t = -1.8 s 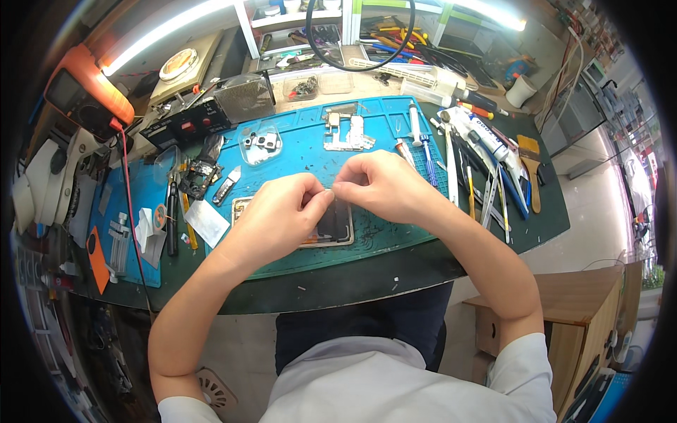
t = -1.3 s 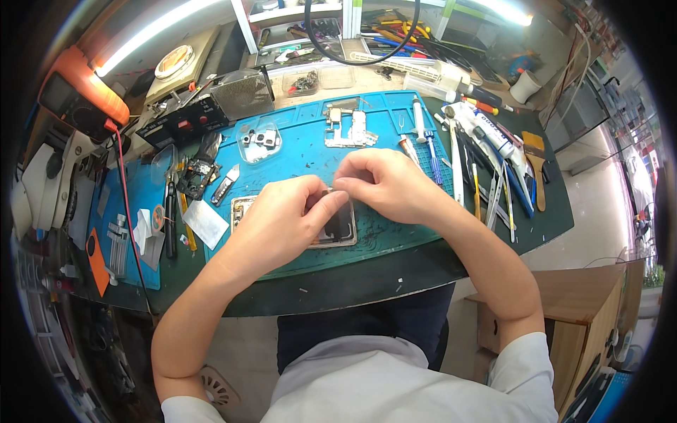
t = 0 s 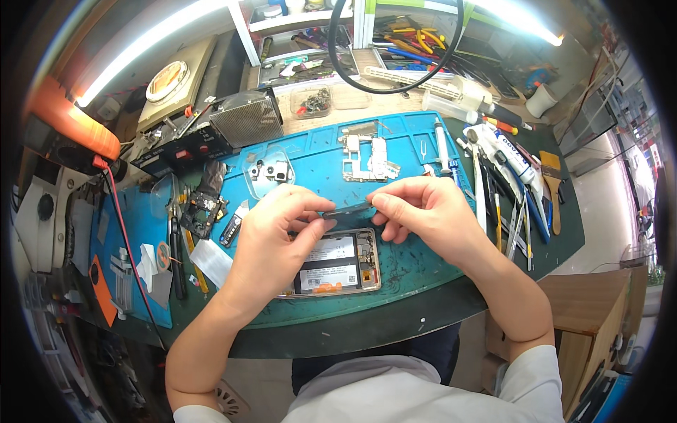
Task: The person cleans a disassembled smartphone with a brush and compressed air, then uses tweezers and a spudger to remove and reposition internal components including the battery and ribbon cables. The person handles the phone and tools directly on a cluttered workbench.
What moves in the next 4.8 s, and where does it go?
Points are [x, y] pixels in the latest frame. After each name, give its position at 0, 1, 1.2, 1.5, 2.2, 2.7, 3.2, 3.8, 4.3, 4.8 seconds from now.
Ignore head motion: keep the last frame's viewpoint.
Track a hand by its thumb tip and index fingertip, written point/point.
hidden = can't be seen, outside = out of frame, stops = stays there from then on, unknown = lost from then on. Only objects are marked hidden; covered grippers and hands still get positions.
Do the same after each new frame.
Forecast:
opened smartphone with battery: [312, 264] [317, 266] [311, 272] [301, 290] [312, 288] [321, 265] [314, 274] stops
black speaker module: [346, 210] [384, 199] stops
spray can with red straw: hidden hidden hidden hidden hidden hidden hidden [63, 310] [63, 310] [58, 329]
left hand: [325, 226]/[330, 208] [337, 285]/[333, 244] [332, 248]/[320, 230] [315, 227]/[327, 217] [317, 241]/[329, 221] [337, 261]/[349, 230] [302, 291]/[303, 264] [140, 335]/[123, 330] [69, 308]/[55, 321] [59, 310]/[43, 314]
right hand: [377, 200]/[368, 203] [412, 186]/[419, 180] [398, 197]/[393, 190] [372, 232]/[346, 212] [416, 194]/[398, 167] [527, 216]/[529, 207] [545, 209]/[548, 203] [541, 207]/[540, 189] unknown

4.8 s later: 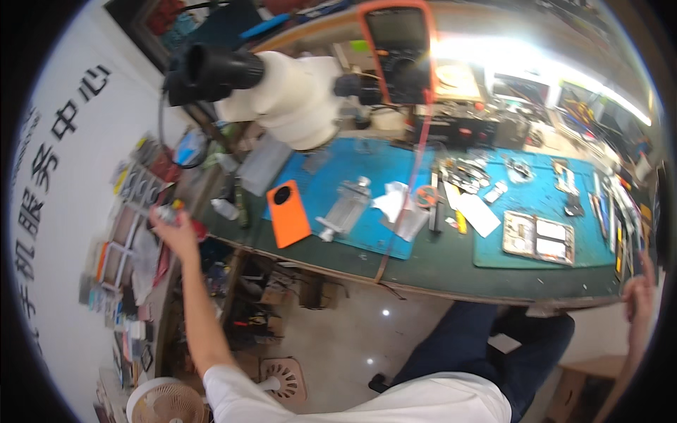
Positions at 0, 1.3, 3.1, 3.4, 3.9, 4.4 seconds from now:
blue cleaning brush: hidden [454, 348] [600, 247] [594, 254] [591, 257] [593, 262]
spray can with red straw: [180, 222] [344, 347] hidden hidden hidden hidden
left hand: [188, 209]/[163, 201] [359, 352]/[365, 352] unknown

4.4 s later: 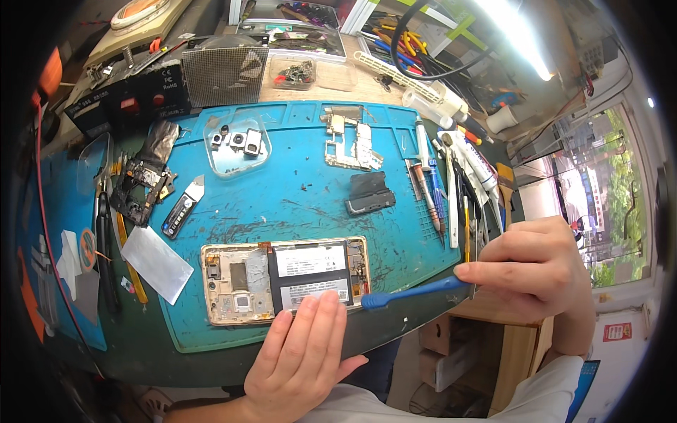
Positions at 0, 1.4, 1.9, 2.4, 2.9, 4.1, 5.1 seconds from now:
opened smartphone with battery: [286, 280] [286, 280] [286, 280] [286, 280] [286, 280] [286, 280] [317, 319]
blue cleaning brush: [416, 292] [406, 299] [414, 313] [413, 293] [408, 283] [487, 187] [477, 178]
left hand: [363, 357]/[328, 312] [363, 356]/[342, 310] [363, 356]/[343, 310] unknown
right hand: [483, 287]/[462, 273] [483, 288]/[460, 281] [487, 295]/[465, 285] [488, 290]/[465, 283] [483, 286]/[462, 277] [486, 223]/[489, 208] [386, 305]/[393, 266]

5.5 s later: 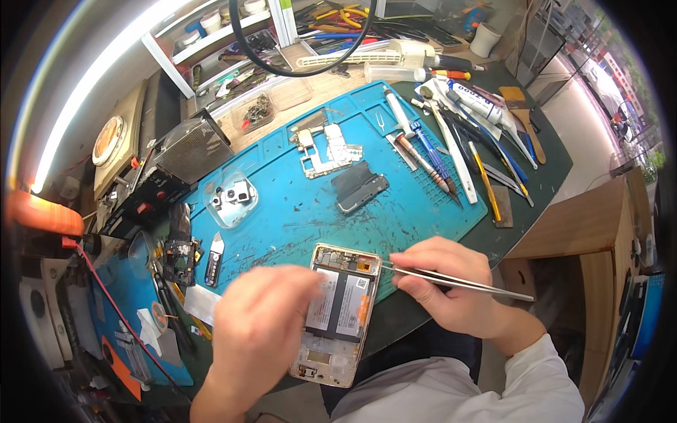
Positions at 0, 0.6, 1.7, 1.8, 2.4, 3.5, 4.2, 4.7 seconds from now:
metal tweezers: [457, 282] [441, 303] [460, 272] [460, 270] [459, 272] [456, 281] [455, 280] [453, 275]
left hand: [303, 297]/[313, 282] [352, 319]/[360, 297] [351, 318]/[359, 300] [351, 318]/[359, 300] [348, 319]/[357, 299] [354, 320]/[361, 301] stops
right hand: [396, 285]/[393, 258] [395, 288]/[394, 267] [401, 273]/[393, 257] [400, 274]/[393, 257] [402, 273]/[392, 260] [399, 280]/[389, 266] stops

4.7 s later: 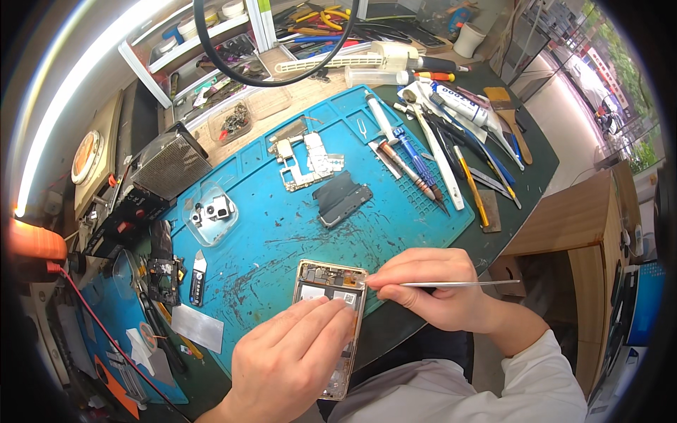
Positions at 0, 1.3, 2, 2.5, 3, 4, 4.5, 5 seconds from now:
metal tweezers: [442, 284] [445, 294] [439, 284] [436, 287] [410, 350] [405, 353] [416, 345] [406, 356]
right hand: [383, 293]/[371, 280] [384, 290]/[377, 272] [376, 285]/[366, 274] [369, 292]/[359, 281] [379, 322]/[365, 318] [365, 335]/[362, 324] [378, 326]/[380, 310] [368, 331]/[366, 318]

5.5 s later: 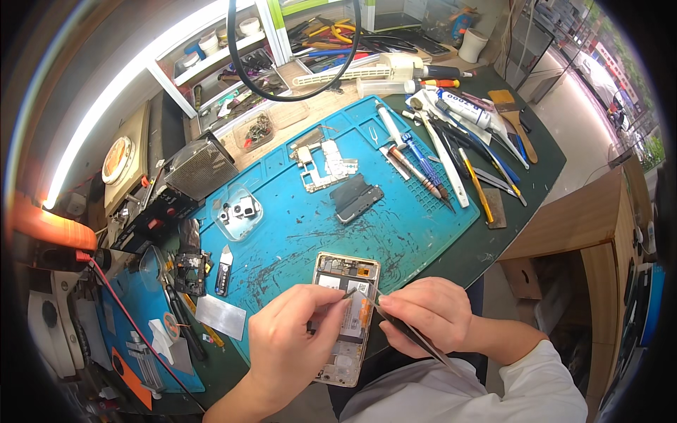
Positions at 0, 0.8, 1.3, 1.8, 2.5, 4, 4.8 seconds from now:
opened smartphone with battery: [342, 318] [342, 318] [342, 318] [342, 318] [342, 318] [341, 295] [279, 264]
blue cleaning brush: [465, 123] [465, 123] [465, 123] [465, 123] hidden [491, 139] [498, 121]
metal tweezers: [416, 336] [419, 333] [408, 321] [413, 321] [428, 261] stops
tiny dark phone component: [350, 293] [352, 294] [352, 294] [351, 295] [289, 272] [282, 260] hidden
left hand: [340, 304]/[334, 298] [341, 303]/[335, 297] [340, 304]/[335, 297] [340, 304]/[336, 297] [279, 283]/[278, 271] [371, 328]/[315, 286] [315, 308]/[340, 257]
right hand: [385, 317]/[381, 299] [388, 309]/[383, 295] [377, 306]/[371, 283] [377, 305]/[373, 276] [441, 243]/[405, 227] [487, 144]/[483, 127] [473, 168]/[455, 170]

